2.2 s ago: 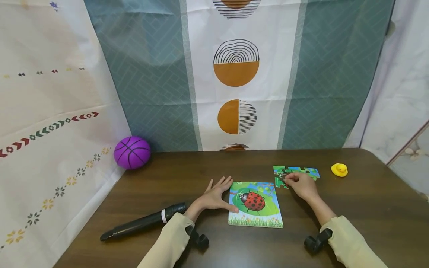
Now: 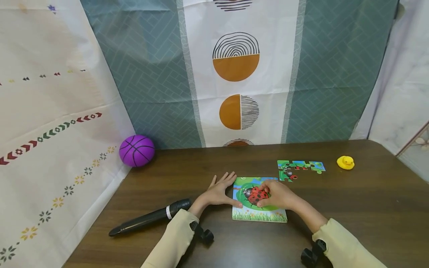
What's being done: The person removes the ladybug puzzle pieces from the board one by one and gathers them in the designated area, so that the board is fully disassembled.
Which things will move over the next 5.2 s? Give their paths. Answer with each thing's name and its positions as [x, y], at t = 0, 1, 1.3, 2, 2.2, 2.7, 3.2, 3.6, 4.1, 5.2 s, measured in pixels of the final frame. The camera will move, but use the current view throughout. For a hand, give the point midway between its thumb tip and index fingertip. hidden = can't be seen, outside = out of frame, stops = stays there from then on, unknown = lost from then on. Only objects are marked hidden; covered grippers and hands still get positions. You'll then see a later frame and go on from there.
red black-spotted puzzle piece: [257, 196] [258, 195] [258, 195] [258, 194] [259, 194] [258, 194] [257, 193] [257, 191] [258, 191] [314, 181]
right hand: [256, 200] [256, 197] [255, 198] [255, 197] [255, 197] [255, 196] [254, 194] [253, 191] [253, 189] [314, 177]

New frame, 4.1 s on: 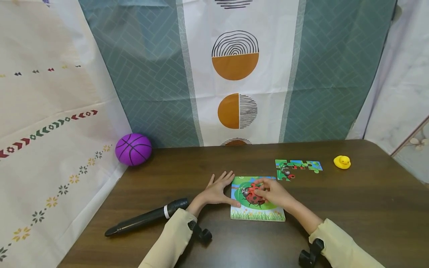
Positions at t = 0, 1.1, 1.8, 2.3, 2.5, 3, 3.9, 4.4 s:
red black-spotted puzzle piece: [256, 191] [312, 181] [304, 177] [300, 175] stops
right hand: [251, 188] [311, 176] [303, 173] [301, 174] [301, 172] [280, 175] [268, 197] [270, 196]

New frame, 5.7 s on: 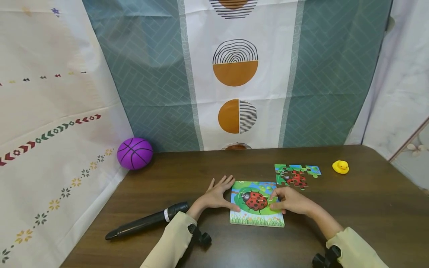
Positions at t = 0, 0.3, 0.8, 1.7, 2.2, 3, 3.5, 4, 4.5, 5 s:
light green leaf puzzle piece: [273, 200] [273, 200] [272, 198] [271, 195] [303, 179] [321, 180] stops
right hand: [269, 207] [270, 206] [270, 204] [273, 200] [301, 177] [322, 176] [322, 177] [321, 179] [320, 180] [313, 177]

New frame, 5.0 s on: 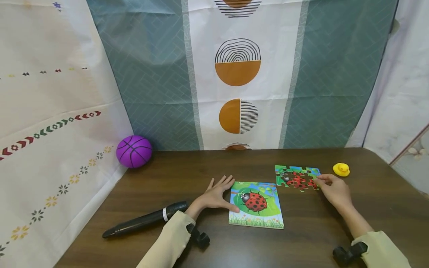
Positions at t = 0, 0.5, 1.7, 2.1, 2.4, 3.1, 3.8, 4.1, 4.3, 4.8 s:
grass and leaf corner puzzle piece: [237, 217] [237, 217] [237, 217] [238, 216] [239, 214] [256, 199] [286, 195] stops
right hand: [313, 179] [260, 195] [241, 215] [241, 213] [242, 208] [258, 195] [286, 192] stops

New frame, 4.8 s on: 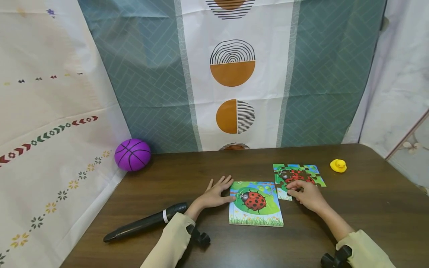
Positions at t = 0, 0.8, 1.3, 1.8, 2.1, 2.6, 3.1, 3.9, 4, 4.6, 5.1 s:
grass edge puzzle piece: [256, 219] [256, 219] [256, 219] [256, 219] [256, 219] [256, 219] [256, 219] [253, 217] [253, 217] [254, 214] [266, 198]
right hand: [286, 191] [280, 188] [256, 206] [254, 213] [255, 214] [255, 216] [255, 214] [254, 211] [254, 211] [255, 209] [268, 193]

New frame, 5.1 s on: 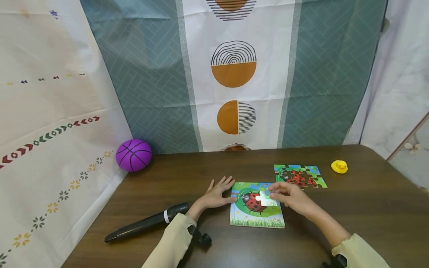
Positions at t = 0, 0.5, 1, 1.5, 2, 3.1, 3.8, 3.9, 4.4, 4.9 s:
grass edge puzzle piece: [267, 199] [298, 190] [305, 194] [304, 195] [304, 196] [308, 195] stops
green grassy corner puzzle piece: [275, 220] [275, 220] [275, 220] [275, 220] [275, 220] [275, 220] [275, 220] [275, 220] [275, 220] [273, 212]
right hand: [269, 194] [297, 183] [303, 187] [304, 190] [306, 194] [271, 200] [267, 210] stops

